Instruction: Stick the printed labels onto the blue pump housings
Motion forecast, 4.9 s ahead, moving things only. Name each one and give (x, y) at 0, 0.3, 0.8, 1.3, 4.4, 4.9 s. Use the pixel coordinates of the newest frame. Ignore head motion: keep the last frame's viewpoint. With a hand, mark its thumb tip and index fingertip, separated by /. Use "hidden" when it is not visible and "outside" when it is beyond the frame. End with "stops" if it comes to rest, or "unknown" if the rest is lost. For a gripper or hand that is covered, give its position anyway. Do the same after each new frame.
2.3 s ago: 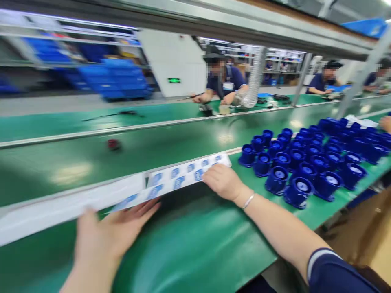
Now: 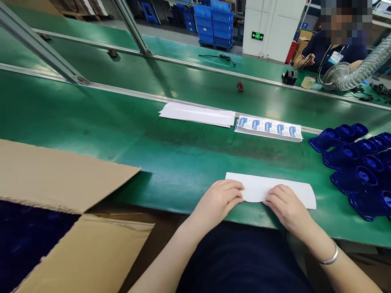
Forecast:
white backing strip of blue printed labels: (270, 190) (271, 189) (271, 188) (267, 185) (256, 177) (254, 176)
left hand: (242, 198)/(242, 202) (243, 195)/(241, 203) (243, 191)/(241, 199) (238, 187)/(235, 195) (235, 181)/(226, 185) (237, 182)/(231, 186)
right hand: (266, 203)/(265, 205) (264, 198)/(266, 203) (260, 195)/(264, 200) (272, 197)/(273, 200) (291, 188)/(295, 192) (286, 188)/(291, 190)

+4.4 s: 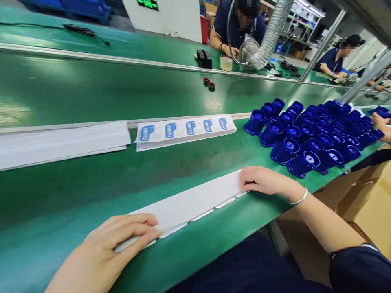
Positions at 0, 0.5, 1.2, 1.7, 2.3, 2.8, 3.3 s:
white backing strip of blue printed labels: (192, 203) (191, 204) (194, 199) (196, 197) (189, 173) (208, 169) (229, 176)
blue and white DC52Q-5000L/H label: hidden hidden hidden hidden hidden (154, 167) (172, 182)
left hand: (156, 233)/(150, 241) (161, 232)/(158, 238) (153, 225)/(144, 239) (149, 213)/(136, 232) (132, 199)/(128, 161) (159, 174)/(141, 139) (177, 179)/(169, 148)
right hand: (239, 191)/(245, 193) (234, 195)/(240, 193) (236, 184)/(243, 185) (233, 174)/(241, 175) (233, 151)/(240, 156) (212, 140)/(211, 134) (178, 167)/(180, 171)

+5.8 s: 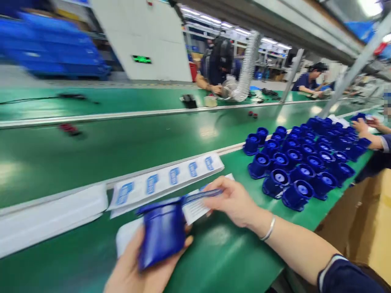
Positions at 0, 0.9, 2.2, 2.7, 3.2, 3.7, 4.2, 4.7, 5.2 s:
blue and white DC52Q-5000L/H label: (199, 203) (203, 225) (202, 227) (201, 228) (201, 228) (201, 228) (204, 228) (207, 234) (208, 229)
right hand: (199, 212)/(208, 198) (191, 241)/(202, 226) (190, 243)/(201, 228) (189, 243)/(201, 229) (189, 243)/(199, 229) (189, 242)/(201, 228) (195, 227)/(204, 227) (201, 233)/(207, 236) (203, 222)/(215, 224)

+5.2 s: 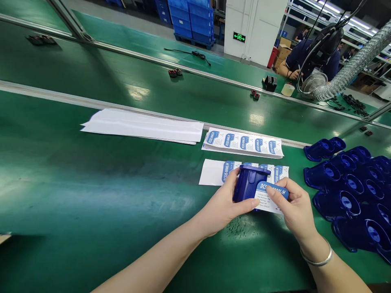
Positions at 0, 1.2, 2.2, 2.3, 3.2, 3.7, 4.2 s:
blue and white DC52Q-5000L/H label: (271, 198) (264, 195) (260, 188) (262, 191) (259, 206) (249, 195) (258, 208)
blue plastic pump housing: (250, 186) (248, 186) (244, 184) (245, 184) (255, 198) (249, 189) (260, 204)
left hand: (262, 199)/(252, 168) (247, 177)/(246, 166) (251, 186)/(244, 167) (253, 190)/(245, 167) (252, 206)/(249, 178) (242, 183)/(250, 181) (253, 188)/(264, 194)
right hand: (268, 190)/(272, 197) (261, 209)/(258, 184) (279, 184)/(277, 195) (279, 186)/(279, 198) (273, 192)/(278, 212) (273, 181)/(266, 188) (280, 188)/(263, 174)

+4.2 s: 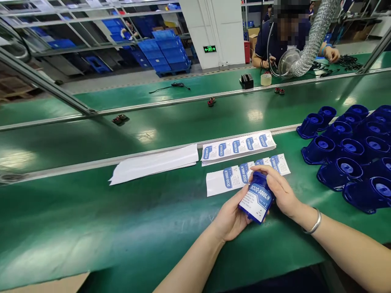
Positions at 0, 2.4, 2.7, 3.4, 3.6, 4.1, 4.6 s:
blue and white DC52Q-5000L/H label: (256, 201) (254, 187) (255, 192) (253, 200) (250, 199) (249, 210) (248, 201)
blue plastic pump housing: (257, 197) (258, 183) (259, 187) (255, 195) (253, 195) (250, 204) (252, 197)
right hand: (266, 178)/(252, 170) (245, 182)/(248, 160) (253, 188)/(250, 164) (261, 186)/(249, 176) (259, 190)/(248, 177) (259, 197)/(246, 184) (261, 191)/(249, 180)

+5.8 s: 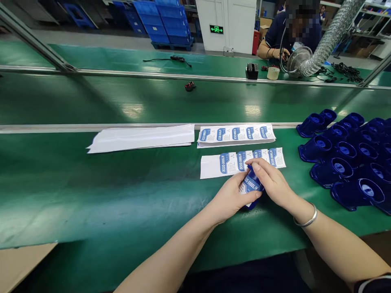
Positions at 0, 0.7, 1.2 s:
blue and white DC52Q-5000L/H label: (250, 186) (254, 182) (253, 169)
blue plastic pump housing: (252, 186) (257, 180) (254, 172)
left hand: (262, 193)/(261, 177) (261, 188)/(258, 167) (254, 185)/(246, 159)
right hand: (253, 165)/(245, 166) (261, 156)/(253, 161) (272, 153)/(259, 149)

